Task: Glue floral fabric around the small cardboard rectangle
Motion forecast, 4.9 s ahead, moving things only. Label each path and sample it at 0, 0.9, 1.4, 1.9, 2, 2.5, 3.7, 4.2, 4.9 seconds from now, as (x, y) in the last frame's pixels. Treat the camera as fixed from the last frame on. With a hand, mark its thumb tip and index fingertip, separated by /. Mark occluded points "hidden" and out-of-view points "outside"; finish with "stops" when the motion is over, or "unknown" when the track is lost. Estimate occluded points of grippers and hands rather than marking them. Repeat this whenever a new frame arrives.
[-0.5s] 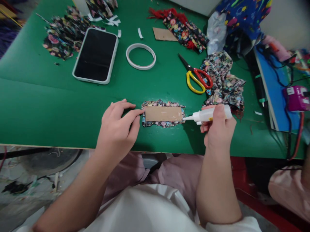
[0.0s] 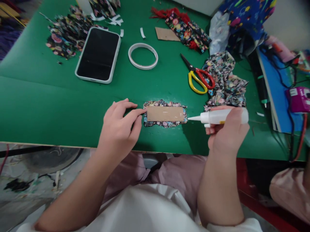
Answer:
white glue bottle: (222, 117) (216, 117) (213, 116) (213, 115) (208, 114) (173, 112) (174, 111) (175, 110) (189, 107)
left hand: (140, 118)/(145, 112) (136, 116)/(143, 110) (137, 116)/(143, 111) (136, 116)/(143, 111) (135, 116)/(142, 111) (132, 115)/(141, 111) stops
right hand: (240, 107)/(214, 111) (229, 108)/(210, 111) (223, 106)/(206, 110) (227, 106)/(205, 110) (220, 105)/(200, 109) (178, 101)/(170, 107) (181, 100)/(170, 106) (184, 97)/(171, 104) (218, 88)/(183, 103)

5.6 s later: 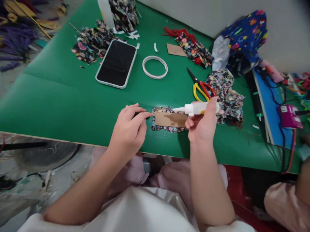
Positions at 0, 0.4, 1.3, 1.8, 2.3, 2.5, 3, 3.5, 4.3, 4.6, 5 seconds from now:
white glue bottle: (200, 108) (192, 107) (194, 109) (184, 107) (191, 109) (196, 109) (201, 111) (209, 114) (206, 114) (195, 111) (184, 108)
right hand: (218, 98)/(195, 105) (207, 98)/(188, 105) (203, 100)/(189, 106) (192, 97)/(181, 105) (201, 99)/(187, 106) (207, 100)/(192, 107) (214, 102)/(198, 109) (221, 103)/(205, 111) (219, 105)/(203, 111) (204, 102)/(192, 109) (190, 99)/(182, 106)

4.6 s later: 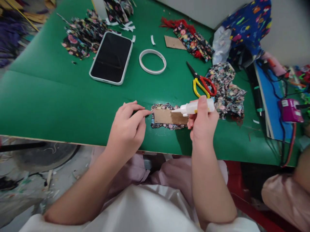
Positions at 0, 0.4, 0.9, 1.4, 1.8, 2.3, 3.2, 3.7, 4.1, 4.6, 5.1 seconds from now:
white glue bottle: (196, 108) (184, 104) (181, 102) (189, 105) (204, 108) (215, 117) (184, 119) (188, 119) (186, 120) (193, 121) (198, 122)
left hand: (143, 117)/(151, 114) (143, 118)/(151, 114) (143, 118)/(151, 114) (143, 118)/(151, 114) (144, 118)/(152, 114) (143, 118)/(152, 114) (143, 118)/(152, 114) (143, 118)/(151, 114) (144, 118)/(152, 114) (144, 119)/(152, 115) (146, 123)/(155, 122)
right hand: (205, 98)/(193, 105) (191, 95)/(182, 103) (187, 90)/(177, 100) (195, 93)/(186, 104) (212, 97)/(200, 106) (227, 107)/(210, 112) (185, 112)/(181, 114) (189, 113)/(184, 115) (186, 112)/(182, 115) (196, 114)/(190, 117) (201, 115)/(194, 117)

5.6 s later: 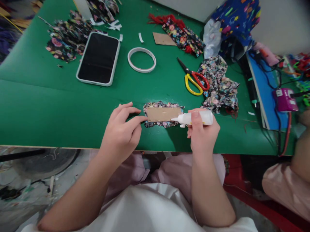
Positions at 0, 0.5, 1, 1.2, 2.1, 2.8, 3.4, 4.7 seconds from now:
white glue bottle: (195, 119) (201, 119) (204, 118) (205, 118) (190, 119) (183, 117) (181, 116) (168, 116)
left hand: (138, 122)/(147, 120) (138, 122)/(148, 119) (171, 127)/(180, 120) (171, 126)/(179, 121) (135, 119)/(145, 115) (135, 120)/(144, 117) (136, 120)/(145, 116) (135, 120)/(149, 115)
right hand: (193, 110)/(190, 114) (198, 112)/(196, 114) (200, 113)/(198, 114) (201, 112)/(200, 114) (183, 114)/(185, 115) (177, 110)/(178, 113) (175, 110)/(176, 112) (158, 112)/(162, 112)

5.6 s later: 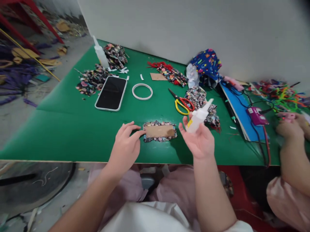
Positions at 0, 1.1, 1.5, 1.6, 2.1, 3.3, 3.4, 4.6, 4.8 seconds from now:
white glue bottle: (198, 119) (179, 104) stops
left hand: (137, 136)/(146, 132) (157, 120)/(157, 119) (159, 120)/(157, 122) (160, 120)/(157, 122) (160, 121)/(157, 123) (160, 126)/(160, 127) (160, 127)/(160, 127) (177, 155)/(174, 138) (177, 152)/(173, 136)
right hand: (203, 121)/(197, 114) (182, 112)/(190, 96) (171, 121)/(168, 121) (168, 121)/(166, 123) (168, 122)/(168, 125) (169, 125)/(167, 126) stops

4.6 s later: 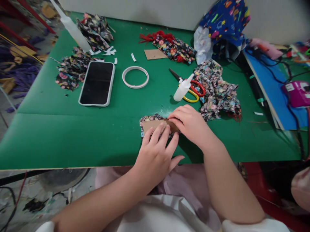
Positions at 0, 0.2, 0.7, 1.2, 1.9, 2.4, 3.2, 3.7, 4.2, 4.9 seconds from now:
left hand: (182, 156)/(178, 134) (182, 153)/(177, 132) (181, 153)/(174, 136) (180, 151)/(174, 138) (180, 152)/(174, 136) (183, 157)/(174, 135) (142, 117)/(147, 114) (142, 120)/(144, 121) (140, 128)/(142, 124) (138, 147)/(145, 140)
right hand: (170, 119)/(169, 121) (170, 119)/(169, 121) (170, 121)/(169, 122) (188, 115)/(180, 110) (184, 125)/(173, 121) (176, 124)/(162, 116) (168, 126)/(162, 124) (167, 125)/(159, 117) (165, 128)/(157, 121) (158, 139)/(156, 116)

